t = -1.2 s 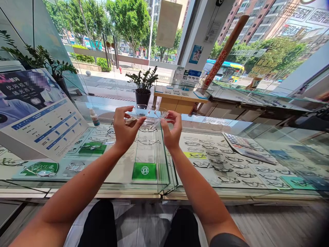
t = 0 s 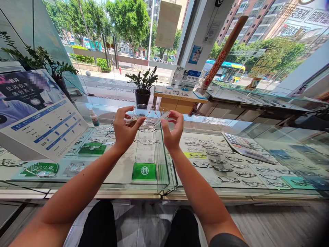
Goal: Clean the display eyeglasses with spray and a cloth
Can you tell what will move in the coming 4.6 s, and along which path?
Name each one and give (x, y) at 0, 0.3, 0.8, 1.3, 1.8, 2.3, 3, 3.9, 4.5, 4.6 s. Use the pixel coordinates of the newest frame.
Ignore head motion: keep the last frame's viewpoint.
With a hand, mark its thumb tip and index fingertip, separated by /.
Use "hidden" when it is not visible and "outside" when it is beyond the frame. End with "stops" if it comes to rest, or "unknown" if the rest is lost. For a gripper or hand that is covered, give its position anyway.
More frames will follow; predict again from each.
thin metal-rimmed eyeglasses: (149, 115) (149, 115) (149, 114) (148, 113) (147, 112) (148, 115) (147, 115) (148, 117) (149, 124) (149, 124)
beige cleaning cloth: (130, 122) (130, 122) (131, 122) (128, 122) (130, 123) (130, 122) (130, 122) (132, 122) (137, 125) (137, 125)
left hand: (145, 117)/(134, 108) (144, 116)/(135, 108) (144, 117)/(135, 107) (144, 117)/(129, 104) (146, 119)/(131, 105) (145, 118)/(131, 106) (145, 118)/(132, 106) (144, 119)/(132, 109) (149, 126)/(144, 110) (149, 126)/(144, 110)
right hand: (163, 120)/(169, 112) (162, 119)/(169, 111) (160, 119)/(168, 110) (158, 121)/(165, 111) (170, 116)/(168, 115) (166, 115)/(165, 114) (166, 114)/(166, 114) (163, 117)/(163, 116) (154, 122)/(154, 125) (154, 122)/(153, 125)

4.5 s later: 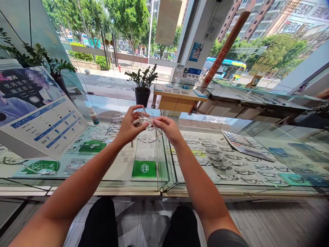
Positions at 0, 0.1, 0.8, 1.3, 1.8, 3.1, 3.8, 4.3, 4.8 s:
black-framed eyeglasses: hidden hidden hidden hidden hidden hidden (144, 117) (146, 117) (152, 115)
beige cleaning cloth: (137, 123) (136, 123) (139, 125) (135, 122) (119, 134) (128, 151) (137, 166) (136, 166) (140, 164)
left hand: (148, 124)/(144, 108) (148, 124)/(144, 108) (150, 122)/(149, 124) (146, 118)/(145, 121) (143, 127)/(145, 128) (157, 137)/(146, 149) (166, 159)/(163, 164) (162, 157)/(163, 158) (146, 131)/(145, 131)
right hand: (153, 120)/(153, 123) (154, 120)/(153, 123) (154, 119)/(153, 121) (152, 122)/(151, 125) (169, 115)/(176, 125) (144, 128)/(142, 131) (154, 117)/(146, 121) (158, 117)/(149, 123) (159, 117)/(151, 123)

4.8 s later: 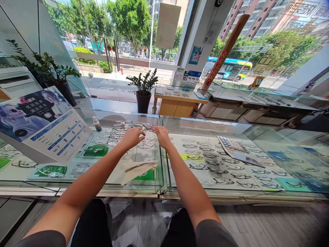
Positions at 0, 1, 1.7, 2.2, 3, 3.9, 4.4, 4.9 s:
pink round-rimmed eyeglasses: hidden (149, 101) (157, 108) (151, 109) (148, 106) (149, 102) (144, 98) (150, 116)
left hand: (144, 138)/(144, 137) (150, 101)/(146, 105) (151, 111)/(140, 83) (148, 112)/(142, 90) (148, 110)/(139, 93) (144, 106)/(134, 81) (143, 102)/(139, 105) (145, 118)/(144, 119)
right hand: (156, 125)/(149, 130) (154, 121)/(149, 125) (154, 100)/(161, 107) (149, 103)/(158, 109) (148, 101)/(154, 110) (149, 96)/(156, 107) (143, 100)/(146, 108) (160, 99)/(161, 101)

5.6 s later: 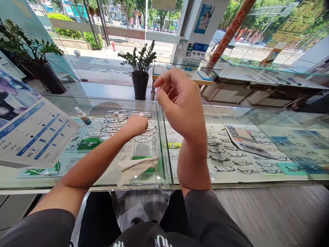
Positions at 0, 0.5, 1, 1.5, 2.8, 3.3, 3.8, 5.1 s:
black-framed eyeglasses: hidden hidden hidden (94, 91) (90, 95) hidden hidden (116, 64)
right hand: (161, 89)/(155, 90) (159, 93)/(153, 93) (153, 96)/(147, 97) (109, 140)/(116, 139) (113, 142)/(114, 144) (119, 103)/(127, 108) (128, 85)/(139, 94) (147, 87)/(159, 44)

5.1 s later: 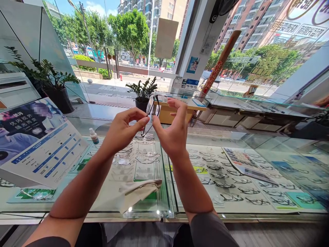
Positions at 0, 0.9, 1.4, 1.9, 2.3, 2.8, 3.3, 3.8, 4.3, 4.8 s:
black-framed eyeglasses: (152, 114) (146, 113) (146, 118) (156, 114) (151, 115) (165, 129) (166, 130) (148, 139) (142, 143) (147, 140)
small spray bottle: (94, 137) (94, 137) (94, 137) (94, 135) (94, 134) (94, 133) (123, 128) (129, 141) (133, 142) (136, 143)
left hand: (153, 121)/(148, 122) (151, 116)/(143, 117) (148, 115)/(142, 116) (93, 116)/(95, 121) (98, 128)/(87, 121) (100, 131)/(96, 131) (129, 128)/(122, 126) (125, 128)/(132, 142) (136, 135)/(136, 142) (142, 140)/(139, 145)
right hand: (157, 117)/(167, 93) (145, 125)/(143, 111) (140, 125)/(138, 119) (146, 122)/(143, 117) (143, 122)/(140, 118) (160, 133)/(156, 130) (162, 133)/(157, 135) (150, 139)/(145, 144) (143, 143)/(140, 150) (150, 137)/(146, 143)

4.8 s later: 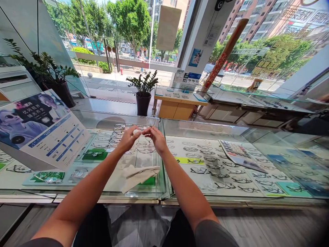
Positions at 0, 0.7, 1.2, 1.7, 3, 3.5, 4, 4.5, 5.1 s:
black-framed eyeglasses: (147, 130) (154, 126) (155, 126) (162, 125) (151, 130) (148, 131) stops
beige cleaning cloth: (139, 176) (139, 176) (139, 176) (139, 176) (141, 141) (146, 145) (146, 149) (148, 147) (147, 149)
small spray bottle: (136, 133) (99, 123) (100, 125) stops
left hand: (141, 131)/(139, 135) (104, 124)/(101, 123) (104, 126)/(100, 124) (129, 127)/(126, 122) (141, 129)/(144, 131) (145, 131)/(149, 134) (148, 138)/(150, 138) (147, 138)/(150, 142) (149, 138)/(149, 145)
right hand: (149, 128)/(146, 133) (157, 124)/(153, 129) (158, 124)/(154, 128) (164, 122)/(160, 125) (156, 126)/(153, 131) (154, 127)/(150, 132) (151, 129)/(147, 131) (149, 131)/(144, 134) (150, 131)/(146, 134)

